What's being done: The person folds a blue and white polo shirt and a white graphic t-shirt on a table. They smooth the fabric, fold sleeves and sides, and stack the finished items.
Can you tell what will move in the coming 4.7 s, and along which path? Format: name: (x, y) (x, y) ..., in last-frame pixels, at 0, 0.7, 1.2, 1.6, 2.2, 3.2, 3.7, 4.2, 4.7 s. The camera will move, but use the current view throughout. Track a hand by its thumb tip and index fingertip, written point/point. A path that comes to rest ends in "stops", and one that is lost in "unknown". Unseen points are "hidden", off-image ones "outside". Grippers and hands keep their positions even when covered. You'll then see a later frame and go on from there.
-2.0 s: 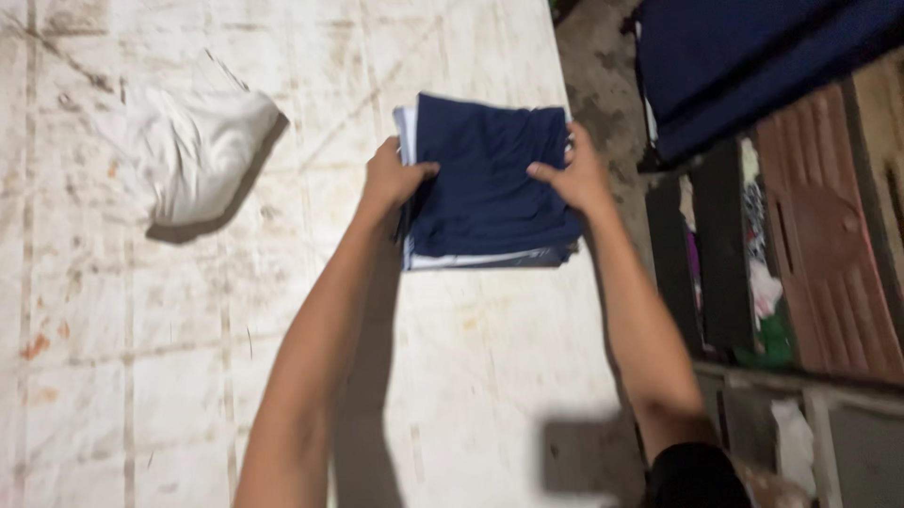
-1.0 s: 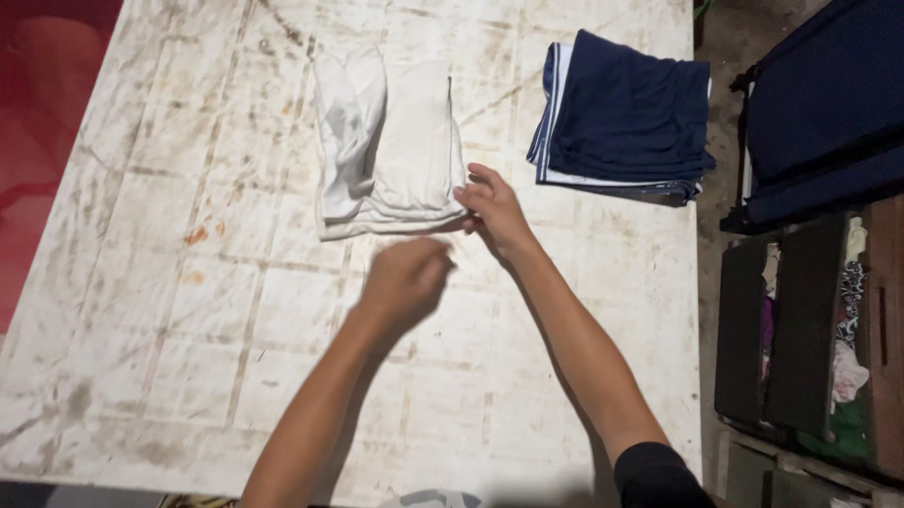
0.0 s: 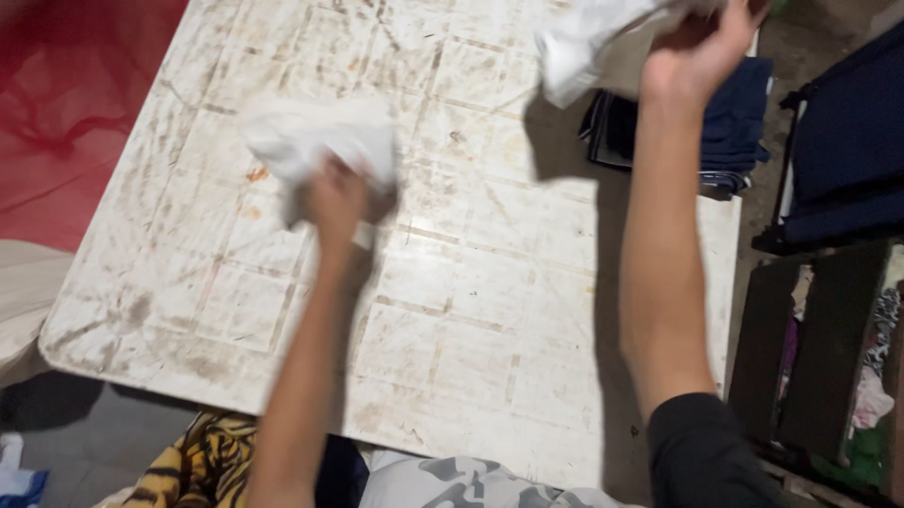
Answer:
white tank top with gray graphic: (322, 144) (369, 186) (556, 320) (510, 271) (524, 263) (556, 320) (550, 293) (553, 286) (564, 285)
plain white garment: (607, 35) (534, 120) stops
left hand: (363, 168)/(358, 168) (349, 198)/(331, 199) (399, 213)/(416, 220) (420, 238)/(411, 208) (349, 189)/(358, 171) (358, 194)/(385, 189) (439, 220)/(418, 180) (539, 284)/(538, 248) (544, 279)/(540, 244)
right hand: (709, 22)/(715, 11) (436, 233)/(420, 210) (608, 234)/(593, 218) (544, 320)/(549, 282) (705, 243)/(707, 218) (816, 313)/(798, 267) (676, 271)/(702, 232) (587, 366)/(617, 320) (702, 324)/(712, 290)

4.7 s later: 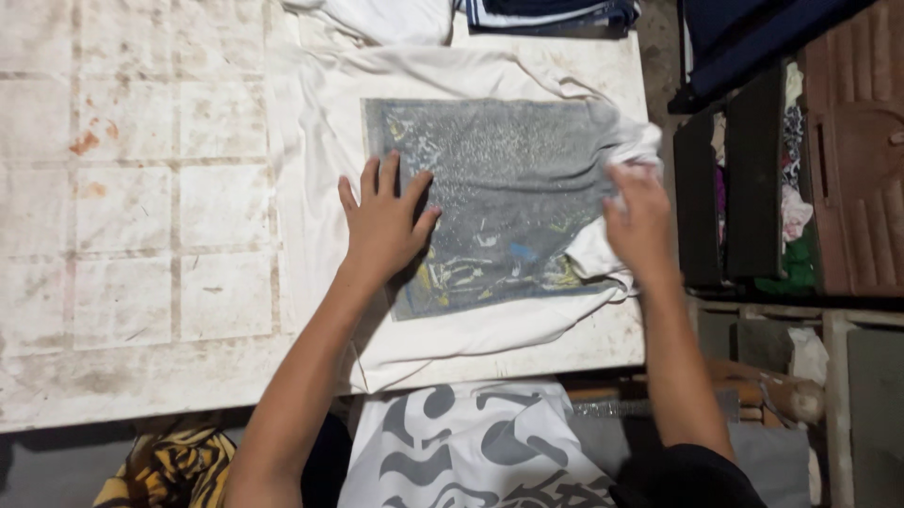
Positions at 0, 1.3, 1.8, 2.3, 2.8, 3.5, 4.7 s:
white tank top with gray graphic: (466, 209) (383, 217) (417, 243) (428, 244) (469, 245) (333, 90) (359, 179)
plain white garment: (374, 20) (22, 227) (9, 264) stops
left hand: (438, 208)/(425, 173) (2, 316)/outside (394, 142)/(379, 109) (485, 134)/(481, 119) (418, 260)/(407, 276) (219, 18)/outside (198, 51)/(173, 26)
right hand: (605, 205)/(605, 169) (437, 148)/(419, 134) (473, 174)/(435, 151) (561, 250)/(561, 208) (586, 114)/(568, 100) outside (380, 33)/(390, 6)

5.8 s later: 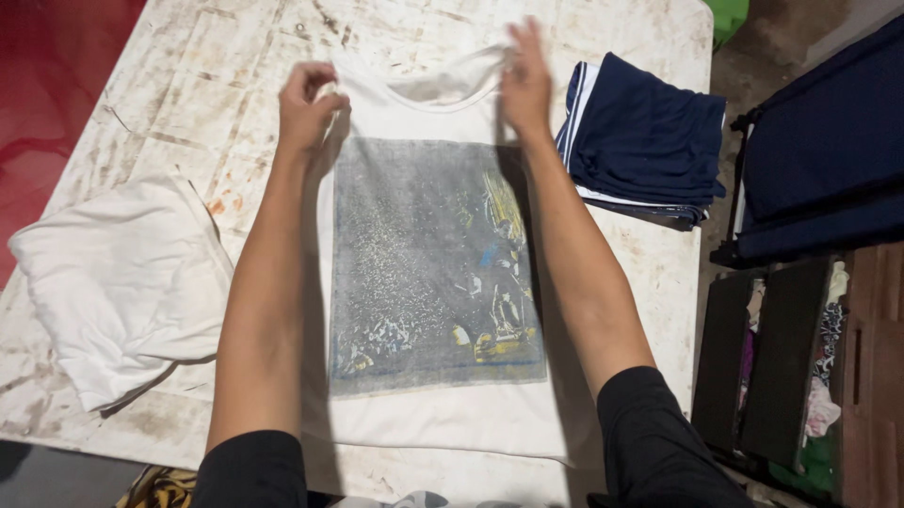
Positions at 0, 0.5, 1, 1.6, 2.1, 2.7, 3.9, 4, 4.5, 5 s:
white tank top with gray graphic: (431, 261) (439, 262) (455, 300) (468, 338) (462, 298) (462, 297) (462, 305) (463, 294) (469, 307) (467, 312)
left hand: (344, 113)/(333, 82) (378, 181)/(360, 144) (435, 355)/(408, 308) (386, 227)/(365, 200) (379, 107)/(364, 100) (368, 97)/(359, 92) (322, 228)/(315, 228) (312, 223)/(312, 224) (326, 248)/(314, 243) (307, 237)/(301, 231)
right hand: (511, 69)/(510, 33) (483, 209)/(476, 195) (510, 356)/(514, 308) (535, 251)/(537, 236) (512, 103)/(519, 96) (520, 94)/(541, 87) (560, 237)/(570, 209) (581, 242)/(591, 216) (596, 227)/(601, 221) (592, 222)/(597, 218)

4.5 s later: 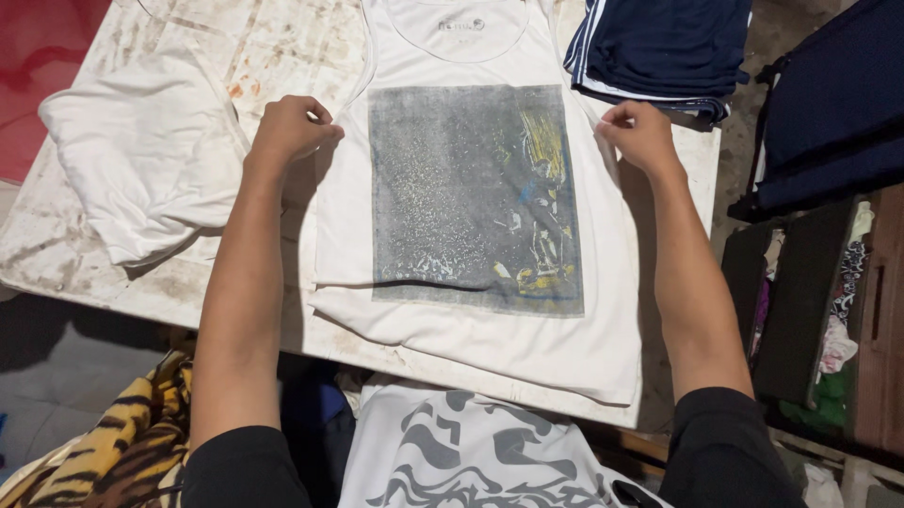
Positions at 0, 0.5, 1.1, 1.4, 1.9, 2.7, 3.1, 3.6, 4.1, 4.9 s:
white tank top with gray graphic: (473, 200) (471, 200) (473, 209) (474, 205) (478, 257) (499, 293) (496, 306) (500, 263) (484, 227) (480, 160)
left hand: (337, 128)/(326, 124) (320, 107)/(315, 100) (331, 135)/(319, 110) (389, 247)/(362, 213) (348, 326)/(332, 300) (351, 423)/(346, 399) (330, 462)/(338, 433) (389, 316)/(368, 279) (453, 103)/(422, 62) (452, 27)/outside
right hand: (603, 125)/(608, 121) (599, 119)/(604, 115) (612, 137)/(614, 111) (590, 203)/(592, 188) (572, 416)/(586, 376) (626, 397)/(613, 350) (698, 417)/(670, 393) (640, 295)/(621, 279) (509, 115)/(535, 74) (506, 41)/(537, 4)

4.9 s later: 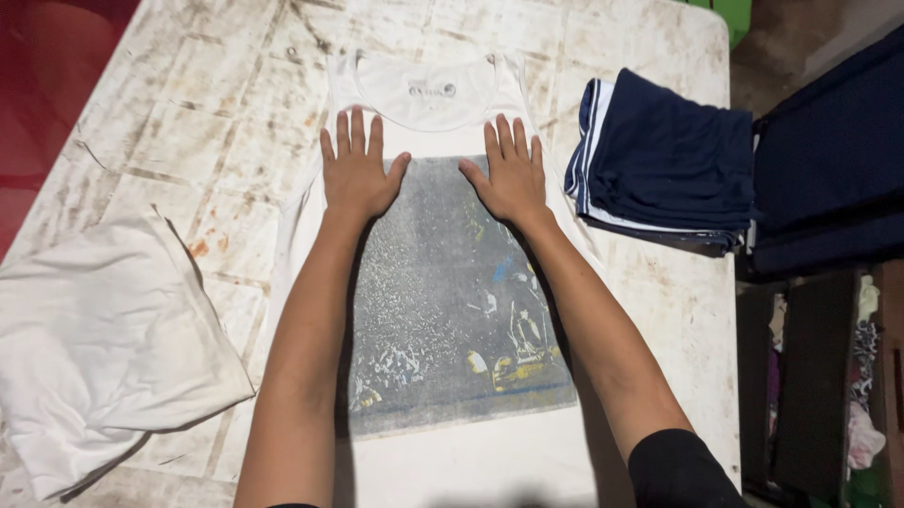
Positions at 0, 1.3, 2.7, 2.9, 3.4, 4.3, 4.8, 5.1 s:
stack of folded navy and white clothes: (664, 161) (664, 161) (672, 98) (655, 88) (666, 104) stops
white tank top with gray graphic: (449, 282) (448, 337) (475, 326) (463, 333) (468, 330) (470, 331) (472, 345) (466, 337)
left hand: (407, 156)/(375, 116) (337, 234)/(336, 226) (485, 261)/(486, 232) (530, 251)/(526, 223) (357, 292)/(340, 260) (293, 200)/(271, 167) (416, 354)/(413, 339) outside/(391, 479)
right hand: (464, 165)/(493, 125) (535, 213)/(541, 208) (634, 141)/(639, 110) (622, 123)/(631, 84) (597, 218)/(596, 205) (572, 219)/(571, 208) (543, 317)/(545, 312) (605, 458)/(597, 417)

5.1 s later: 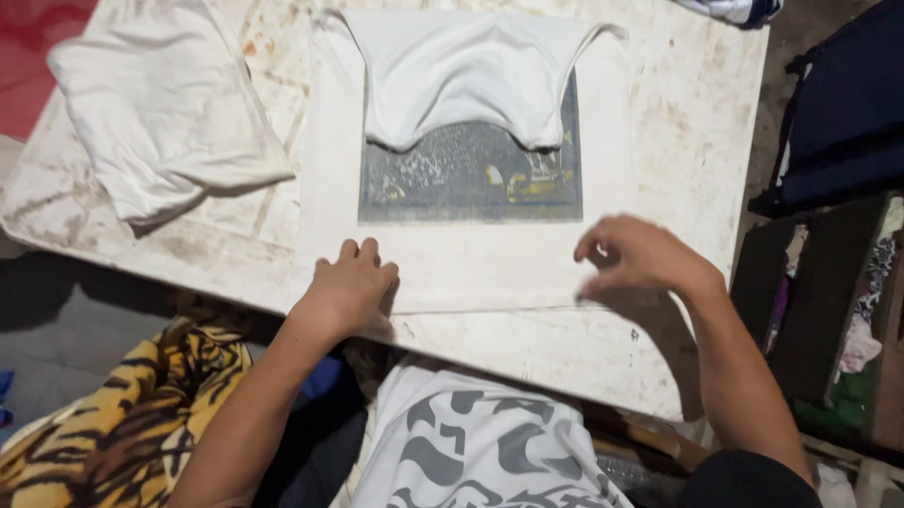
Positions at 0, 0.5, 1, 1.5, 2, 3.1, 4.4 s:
white tank top with gray graphic: (469, 167) (483, 147) (476, 137) (466, 91) (457, 72) (451, 71) (450, 57)
left hand: (385, 317)/(385, 277) (370, 250)/(370, 229) (281, 203)/(294, 178) (273, 15)/(272, 11) outside (435, 74)/(419, 27) (292, 106)/(265, 90)
right hand: (582, 286)/(581, 254) (634, 235)/(628, 227) (675, 213)/(669, 190) (669, 56)/(667, 53) (622, 17)/(637, 3) (476, 80)/(491, 37) (306, 11)/outside

